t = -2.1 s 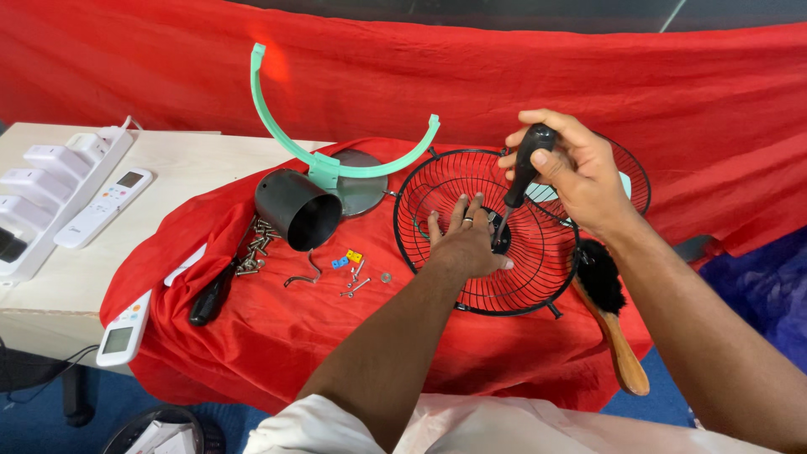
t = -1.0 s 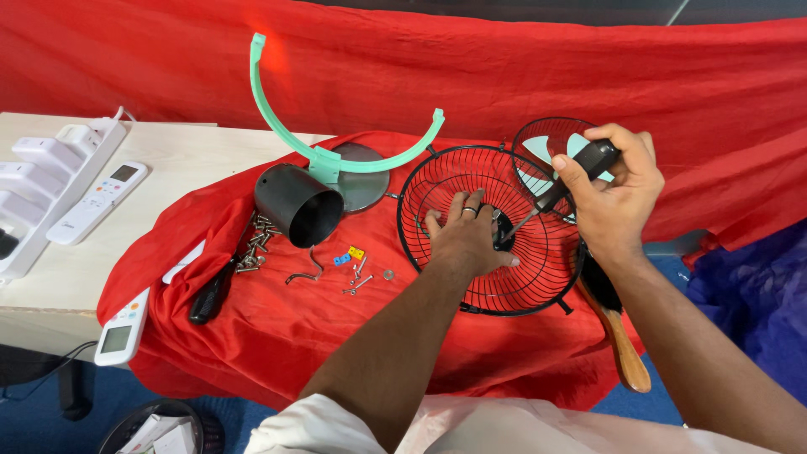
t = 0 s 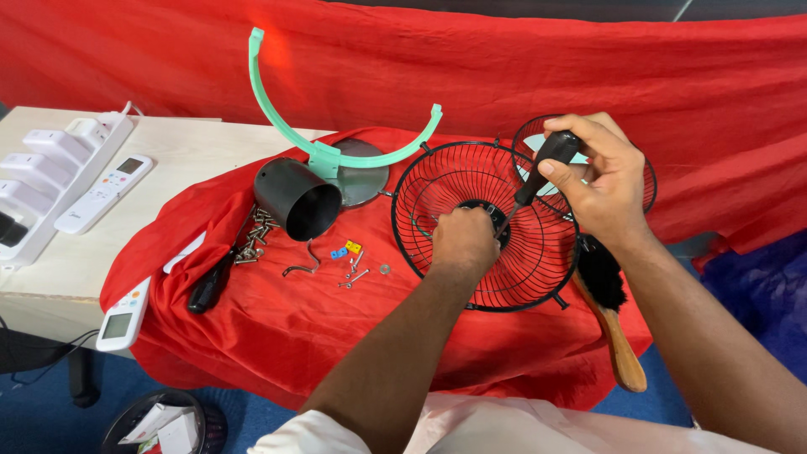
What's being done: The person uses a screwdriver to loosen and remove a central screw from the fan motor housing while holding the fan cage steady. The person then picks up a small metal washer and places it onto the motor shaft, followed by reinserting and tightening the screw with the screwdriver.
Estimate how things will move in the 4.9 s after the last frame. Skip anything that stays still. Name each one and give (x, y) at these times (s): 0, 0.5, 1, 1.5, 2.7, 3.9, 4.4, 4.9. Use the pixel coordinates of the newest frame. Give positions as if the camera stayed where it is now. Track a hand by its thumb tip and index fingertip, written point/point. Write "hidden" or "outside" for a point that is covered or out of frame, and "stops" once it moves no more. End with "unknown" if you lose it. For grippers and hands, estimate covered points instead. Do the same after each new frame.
right hand: (539, 163)/(550, 125) (535, 157)/(548, 126) (544, 160)/(529, 135) (538, 157)/(546, 134) (535, 147)/(549, 129) (537, 141)/(532, 109) (541, 128)/(552, 125) (517, 146)/(523, 120)

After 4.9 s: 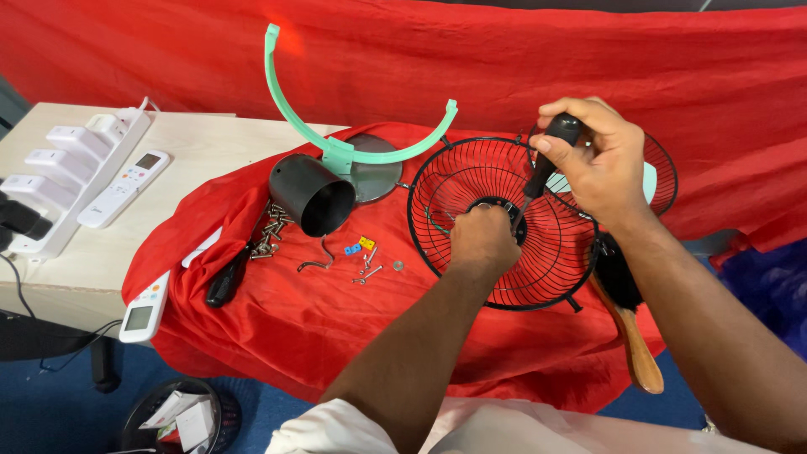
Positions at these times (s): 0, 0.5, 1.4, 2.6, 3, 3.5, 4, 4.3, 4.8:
black-handled screwdriver: (536, 183) (537, 181) (535, 186) (548, 169) (547, 174) (539, 175) (535, 178) (536, 180) (543, 181)
right hand: (539, 142)/(545, 114) (555, 146)/(552, 96) (547, 165)/(544, 108) (562, 130)/(568, 94) (562, 122)/(562, 95) (557, 128)/(552, 96) (549, 122)/(545, 96) (547, 133)/(538, 116) (567, 123)/(554, 113)

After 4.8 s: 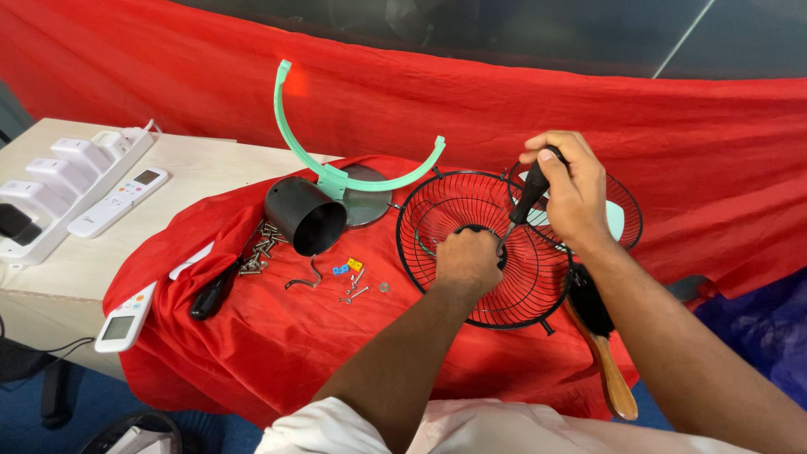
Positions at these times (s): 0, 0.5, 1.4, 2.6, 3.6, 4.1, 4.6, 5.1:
black-handled screwdriver: (523, 206) (522, 203) (518, 203) (514, 204) (528, 203) (524, 202) (551, 211) (645, 279)
left hand: (494, 263)/(493, 259) (493, 261)/(493, 251) (494, 253)/(493, 252) (494, 260)/(497, 256) (491, 261)/(495, 253) (490, 261)/(496, 250) (488, 259)/(496, 246) (464, 245)/(471, 233)
right hand: (544, 156)/(533, 147) (525, 148)/(529, 143) (526, 138)/(526, 146) (519, 160)/(511, 145) (535, 156)/(545, 136) (522, 161)/(535, 138) (575, 183)/(591, 147) (709, 271)/(715, 263)

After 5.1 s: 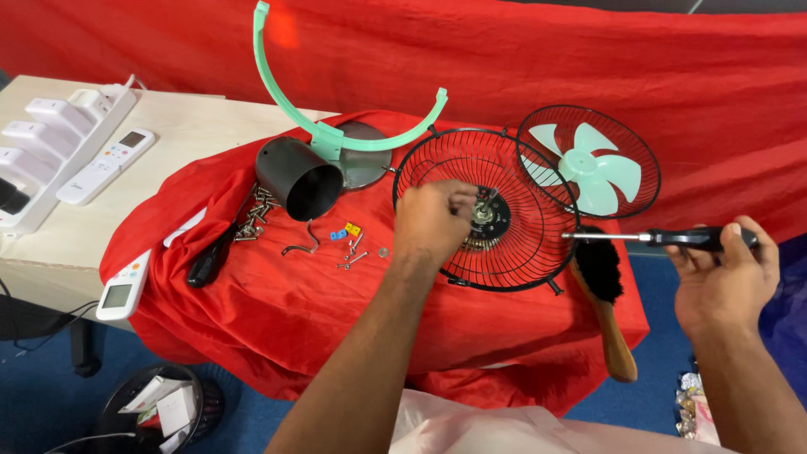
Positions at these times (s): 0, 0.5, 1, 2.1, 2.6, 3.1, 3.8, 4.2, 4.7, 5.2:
black-handled screwdriver: (662, 237) (638, 249) (591, 246) (547, 258) (547, 259) (544, 259) (543, 252) stops
black wire fan cage with motor: (485, 212) (485, 212) (485, 212) (485, 212) (485, 212) (485, 212) (485, 212) (502, 194) (500, 189) (500, 198)
left hand: (464, 201)/(473, 187) (371, 209)/(371, 203) (346, 245)/(346, 231) (347, 260)/(346, 235) (343, 262)/(338, 244) (345, 259)/(346, 252) (382, 233)/(375, 222) (441, 226)/(444, 209) (448, 214)/(446, 186) (446, 226)/(445, 210)
right hand: (735, 229)/(742, 220) (655, 280)/(676, 290) (591, 277)/(608, 291) (554, 287)/(567, 280) (556, 300)/(568, 275) (556, 299)/(565, 276) (622, 251)/(598, 239) (576, 254)/(566, 243) (571, 263)/(556, 248) (578, 266)/(560, 251)

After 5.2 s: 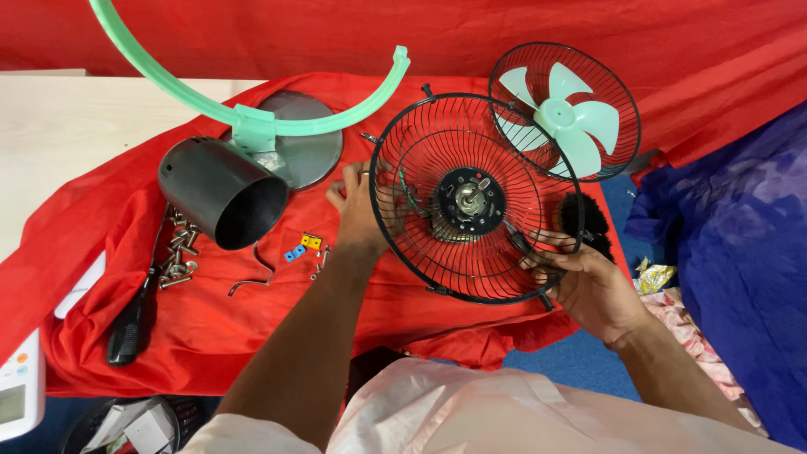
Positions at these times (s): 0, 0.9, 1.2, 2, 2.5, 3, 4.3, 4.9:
long silver screw: hidden hidden hidden (517, 160) (480, 182) (487, 185) hidden hidden
left hand: (403, 215)/(399, 197) (360, 195)/(353, 191) (358, 150)/(349, 156) (503, 146)/(502, 142) (375, 162)/(369, 139) (375, 175)/(365, 156) (475, 197)/(477, 190) (476, 202)/(475, 188)
right hand: (560, 256)/(537, 236) (589, 243)/(551, 272) (627, 215)/(615, 234) (534, 145)/(526, 150) (473, 192)/(478, 187) (476, 194)/(482, 191) (554, 177)/(551, 160) (557, 174)/(550, 158)

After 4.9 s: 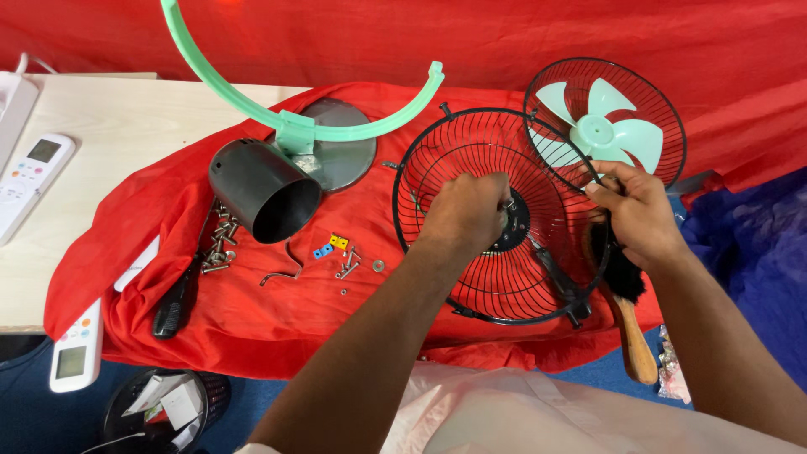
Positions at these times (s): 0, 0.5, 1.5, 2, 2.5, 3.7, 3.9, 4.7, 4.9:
left hand: (500, 213)/(501, 199) (501, 216)/(501, 200) (487, 218)/(497, 208) (497, 221)/(509, 214) (470, 198)/(479, 178) (417, 159)/(428, 140) (419, 155)/(432, 137) (450, 157)/(463, 149) (517, 199)/(530, 188)
right hand: (586, 188)/(580, 172) (592, 195)/(584, 177) (577, 169)/(566, 153) (566, 163)/(550, 149) (566, 166)/(552, 151) (573, 157)/(564, 147) (572, 157)/(562, 155) (572, 158)/(565, 163) (573, 156)/(566, 161)

